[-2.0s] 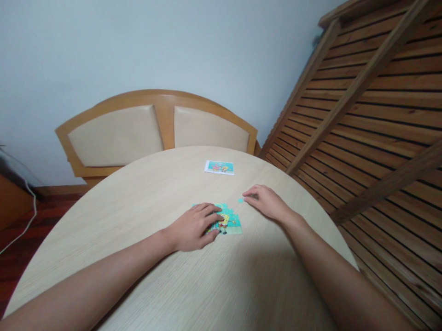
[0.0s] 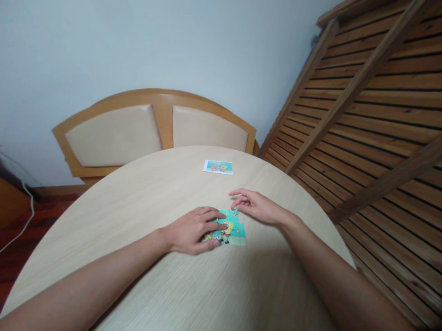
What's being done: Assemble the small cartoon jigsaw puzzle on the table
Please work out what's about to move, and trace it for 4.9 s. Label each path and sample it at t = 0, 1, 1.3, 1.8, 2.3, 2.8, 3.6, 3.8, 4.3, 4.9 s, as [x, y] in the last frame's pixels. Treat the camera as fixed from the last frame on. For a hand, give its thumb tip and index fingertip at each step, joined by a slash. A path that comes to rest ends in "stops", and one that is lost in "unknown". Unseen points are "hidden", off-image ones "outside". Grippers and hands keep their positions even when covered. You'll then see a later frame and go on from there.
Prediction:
turquoise puzzle piece: [251, 192] [251, 192] [251, 192] [251, 192] [250, 193] [246, 197] [247, 199] [247, 202] [239, 208] [236, 211]
right hand: [235, 207]/[228, 197] [234, 210]/[226, 195] [234, 211]/[226, 197] [257, 190]/[254, 189] [251, 194]/[250, 192] [249, 198]/[243, 197] [247, 201]/[248, 199] [247, 204]/[247, 200] [240, 208]/[240, 205] [239, 210]/[236, 208]

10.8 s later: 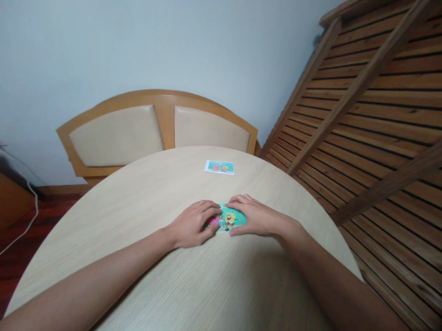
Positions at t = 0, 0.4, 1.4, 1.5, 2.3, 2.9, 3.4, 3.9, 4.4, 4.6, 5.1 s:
small cartoon jigsaw puzzle: [223, 218] [232, 206] [257, 178] [255, 175] [254, 172] [254, 172] [254, 172] [254, 173] [225, 212] stops
left hand: [218, 226]/[225, 214] [211, 215]/[216, 203] [210, 215]/[214, 203] [211, 215]/[213, 203] [214, 219]/[216, 202] unknown
right hand: [231, 237]/[223, 207] [241, 219]/[235, 201] [239, 191]/[250, 180] [238, 188]/[248, 178] [217, 223]/[223, 199] [219, 222]/[223, 199] [221, 215]/[226, 194] [241, 186]/[251, 177] [221, 235]/[221, 221] [226, 231]/[220, 204] [228, 229]/[224, 199]

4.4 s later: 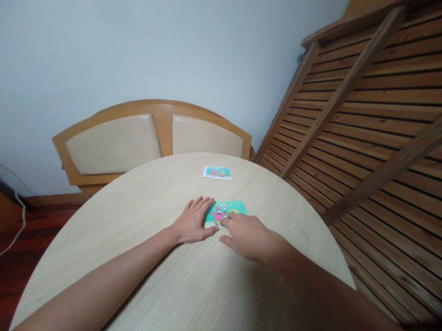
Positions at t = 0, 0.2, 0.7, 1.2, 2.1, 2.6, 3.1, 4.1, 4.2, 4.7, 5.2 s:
left hand: [217, 229]/[215, 201] [217, 229]/[215, 201] [217, 231]/[217, 203] [218, 230]/[219, 213] [212, 218]/[216, 213] [214, 214]/[215, 209] [210, 206]/[213, 207] [208, 210]/[212, 208] [208, 211]/[213, 210] [211, 212]/[215, 215] [211, 210]/[213, 211]
right hand: [222, 236]/[221, 223] [226, 232]/[219, 207] [228, 231]/[223, 203] [227, 220]/[224, 221] [230, 199]/[229, 204] [229, 196]/[229, 202] [230, 194]/[230, 196] [222, 213]/[217, 203] [220, 215]/[215, 206] [220, 210]/[217, 203] [224, 205]/[219, 202]

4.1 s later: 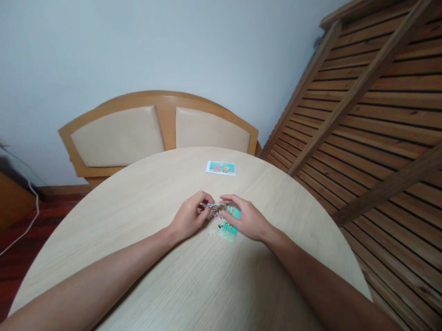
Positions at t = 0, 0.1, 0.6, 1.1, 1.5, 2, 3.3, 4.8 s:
left hand: [209, 207]/[213, 206] [209, 208]/[214, 207] [212, 210]/[217, 213] [212, 208]/[215, 208] [211, 213]/[218, 209] [215, 218]/[218, 207] [213, 208]/[220, 203] [217, 210]/[216, 208]
right hand: [224, 212]/[219, 201] [222, 213]/[217, 203] [222, 208]/[219, 201] [226, 203]/[221, 199] [226, 225]/[222, 210] [230, 205]/[226, 200] [222, 216]/[218, 209] [224, 209]/[220, 204]

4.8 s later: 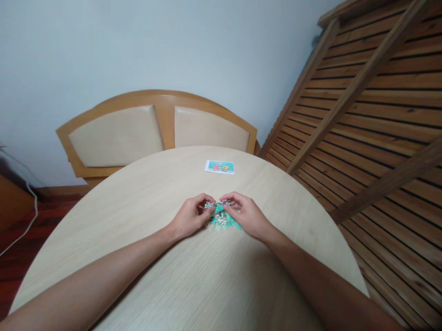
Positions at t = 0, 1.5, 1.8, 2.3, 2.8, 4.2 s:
left hand: [216, 208]/[216, 206] [212, 208]/[215, 208] [212, 221]/[219, 207] [214, 207]/[216, 206] stops
right hand: [223, 207]/[219, 202] [223, 207]/[220, 204] [220, 222]/[218, 205] [225, 210]/[221, 204] [215, 215]/[212, 208] [234, 201]/[232, 207]

